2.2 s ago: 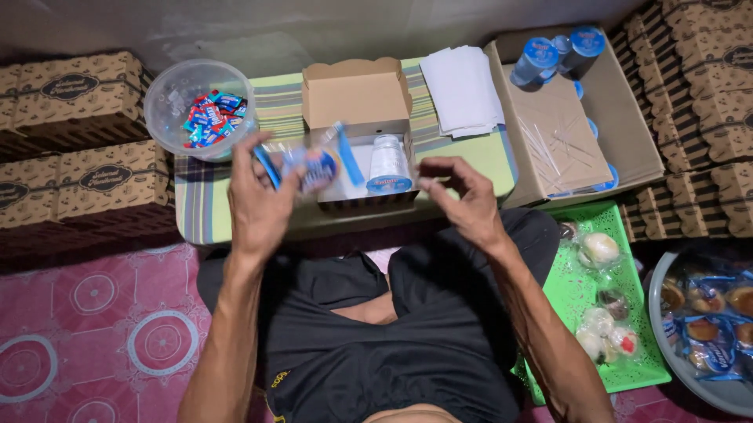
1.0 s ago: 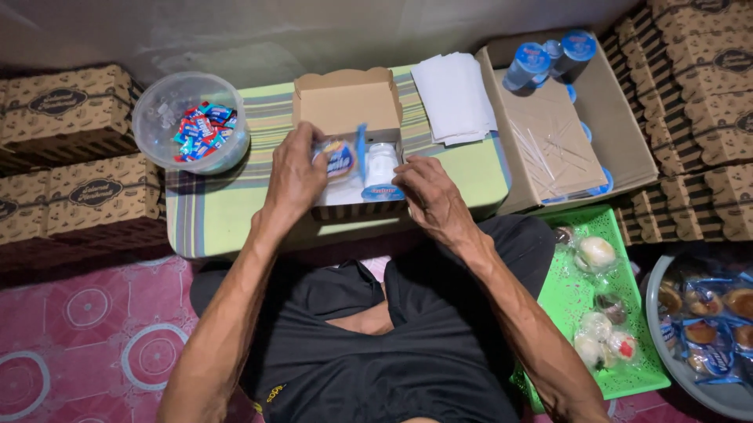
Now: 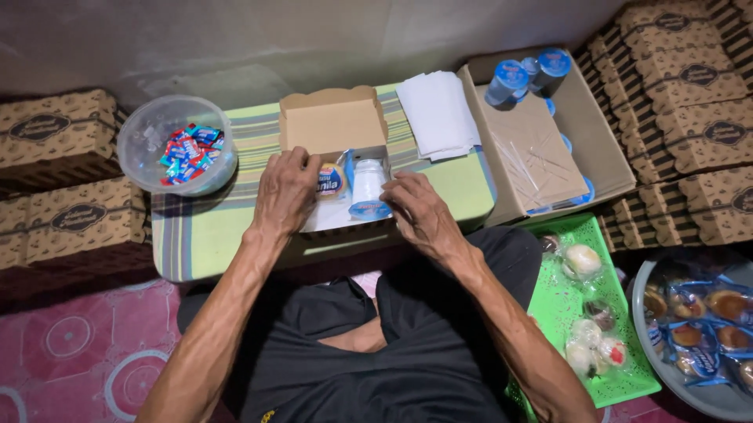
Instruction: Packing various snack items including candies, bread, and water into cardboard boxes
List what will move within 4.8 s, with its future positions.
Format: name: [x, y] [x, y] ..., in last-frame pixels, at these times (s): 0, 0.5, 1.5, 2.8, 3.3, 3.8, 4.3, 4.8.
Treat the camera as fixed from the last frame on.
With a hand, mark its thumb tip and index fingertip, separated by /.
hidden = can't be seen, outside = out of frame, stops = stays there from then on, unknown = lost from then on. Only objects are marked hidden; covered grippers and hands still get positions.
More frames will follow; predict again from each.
pale round bun in clear wrap: [581, 261] [581, 261] [581, 261] [583, 241] [590, 264] [590, 232] [413, 197] [313, 195]
left hand: [307, 171]/[314, 170] [274, 166]/[269, 159] [271, 182]/[268, 184] [277, 181]/[275, 185] [280, 184]/[279, 184] [270, 186]/[269, 189] [271, 184]/[273, 188] [262, 184]/[265, 188]
right hand: [390, 206]/[381, 199] [488, 216]/[488, 212] [595, 318]/[609, 311] [575, 263]/[594, 235] [578, 277]/[601, 258] [621, 254]/[598, 208] [410, 231]/[428, 165] [316, 208]/[299, 179]

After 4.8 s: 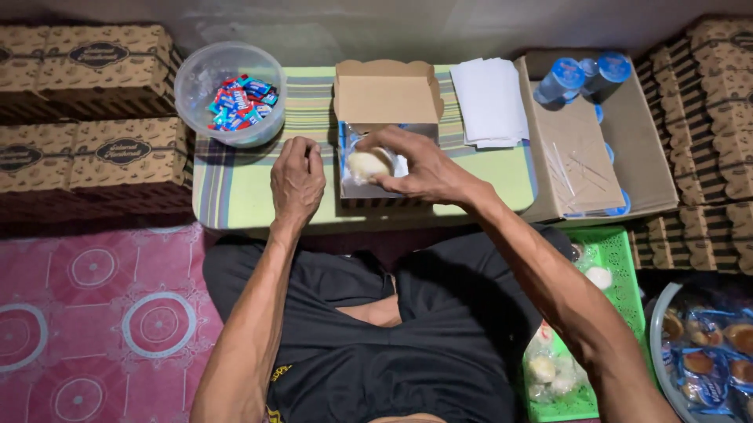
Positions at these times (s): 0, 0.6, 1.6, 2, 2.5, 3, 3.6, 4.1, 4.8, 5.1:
pale round bun in clear wrap: [368, 166] [367, 177] [363, 183] [371, 185] stops
left hand: [314, 148]/[315, 153] [315, 147]/[315, 153] [315, 146]/[316, 152] [329, 156]/[332, 155] [370, 162]/[358, 147] [365, 159]/[359, 132] [364, 158]/[359, 132] [362, 154]/[335, 129] [356, 172]/[337, 136] [358, 173]/[337, 138]
right hand: [371, 179]/[360, 147] [371, 190]/[363, 161] [372, 211]/[374, 198] [375, 192]/[378, 154] [376, 197]/[380, 154] [377, 193]/[385, 152] [379, 191]/[386, 153] [422, 166]/[441, 125] [414, 181]/[409, 181] [415, 183]/[411, 179]

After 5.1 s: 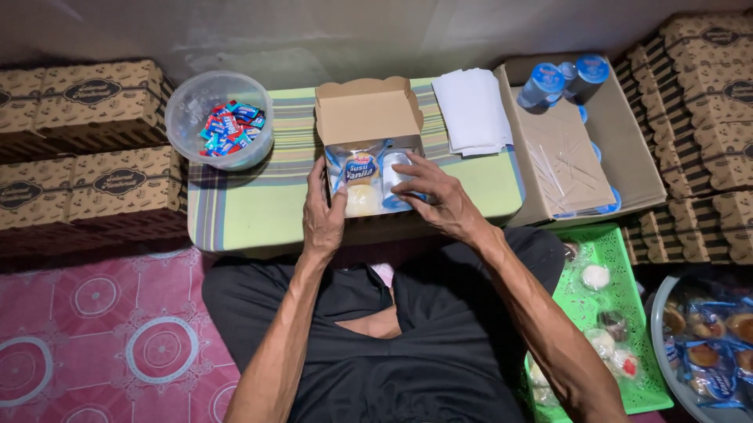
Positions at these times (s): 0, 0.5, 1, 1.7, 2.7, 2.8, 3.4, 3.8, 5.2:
patterned cardboard snack box: [369, 153] [369, 155] [370, 146] [383, 180] [380, 186] [379, 183] [371, 153] stops
left hand: [344, 191]/[323, 158] [321, 152]/[311, 141] [314, 115]/[293, 98] [323, 192]/[330, 149] [329, 205]/[330, 176] [324, 183]/[322, 156] [215, 119]/[213, 117] [230, 152]/[228, 146] [342, 189]/[344, 181]
right hand: [400, 196]/[395, 193] [440, 122]/[436, 122] [415, 112]/[426, 90] [433, 172]/[427, 149] [435, 188]/[426, 161] [434, 168]/[427, 143] [427, 122]/[414, 136] [420, 126]/[412, 140] [426, 164]/[419, 169]

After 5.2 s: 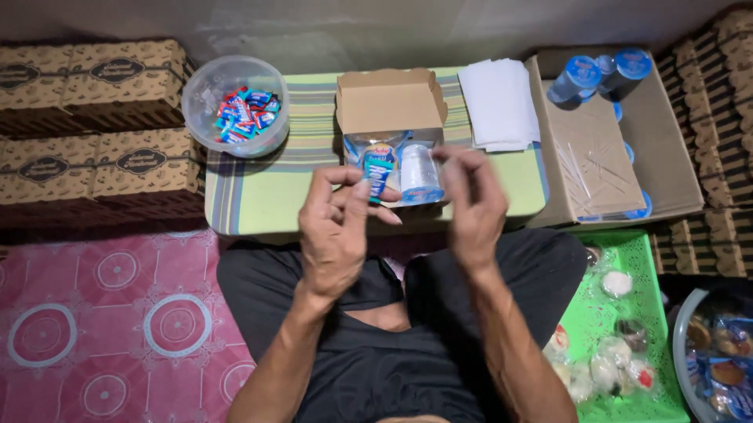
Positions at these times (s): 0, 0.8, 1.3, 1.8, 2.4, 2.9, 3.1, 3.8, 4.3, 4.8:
patterned cardboard snack box: [392, 141] [392, 141] [392, 141] [392, 141] [392, 141] [392, 147] [390, 142] [398, 162] [397, 175] [398, 175]
teal Relaxa candy: [376, 180] [376, 181] [377, 190] [377, 197] [377, 197] [377, 197] [377, 197] [377, 197] hidden hidden
left hand: [362, 184]/[364, 176] [370, 175]/[369, 175] [365, 179]/[361, 184] [361, 184]/[358, 190] [344, 158]/[327, 147] [342, 125]/[337, 125] [333, 121]/[335, 124] [336, 150]/[332, 113] [335, 188]/[349, 149] [346, 204]/[361, 179]
right hand: [450, 162]/[443, 166] [389, 183]/[380, 174] [389, 184]/[390, 186] [389, 184]/[387, 181] [433, 142]/[435, 132] [439, 112]/[447, 104] [441, 120]/[451, 103] [451, 146]/[451, 126] [453, 178]/[450, 155] [457, 189]/[451, 166]

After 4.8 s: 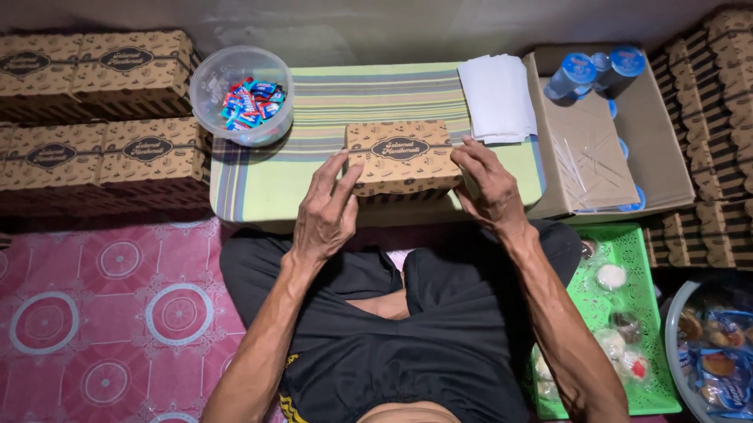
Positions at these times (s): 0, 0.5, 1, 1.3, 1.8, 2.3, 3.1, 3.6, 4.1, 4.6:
patterned cardboard snack box: [401, 161] [399, 158] [400, 157] [397, 158] [393, 156] [396, 156] [364, 180] [338, 194] [324, 204] [322, 204]
left hand: [350, 190]/[364, 164] [346, 192]/[360, 167] [349, 203]/[363, 173] [357, 202]/[358, 170] [382, 157]/[366, 121] [362, 183]/[337, 156] [374, 232]/[355, 230] [357, 223]/[322, 244] [343, 227]/[306, 248] [339, 226]/[303, 249]
right hand: [459, 177]/[453, 153] [454, 182]/[446, 162] [455, 186]/[448, 161] [443, 194]/[447, 159] [400, 162]/[400, 132] [433, 149]/[439, 116] [397, 173]/[417, 134] [372, 193]/[396, 158] [358, 203]/[384, 170] [354, 201]/[379, 169]

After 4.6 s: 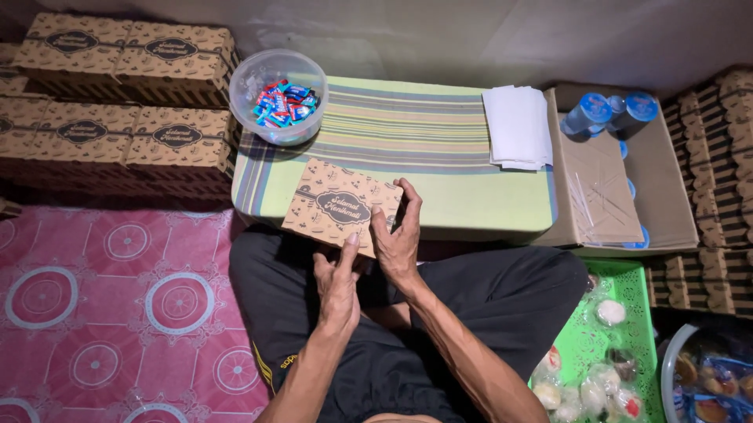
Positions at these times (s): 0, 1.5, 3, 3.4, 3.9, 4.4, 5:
patterned cardboard snack box: [345, 208] outside outside outside stops
left hand: [361, 230]/[318, 250] outside outside outside/[18, 112] [325, 189]/[326, 191] [390, 168]/[388, 155] [385, 174]/[383, 159]
right hand: [375, 208]/[402, 179] [380, 179]/[389, 151] [375, 164]/[379, 141] [378, 166]/[383, 142] [381, 170]/[386, 147] [392, 179]/[391, 154] [395, 174]/[397, 162]

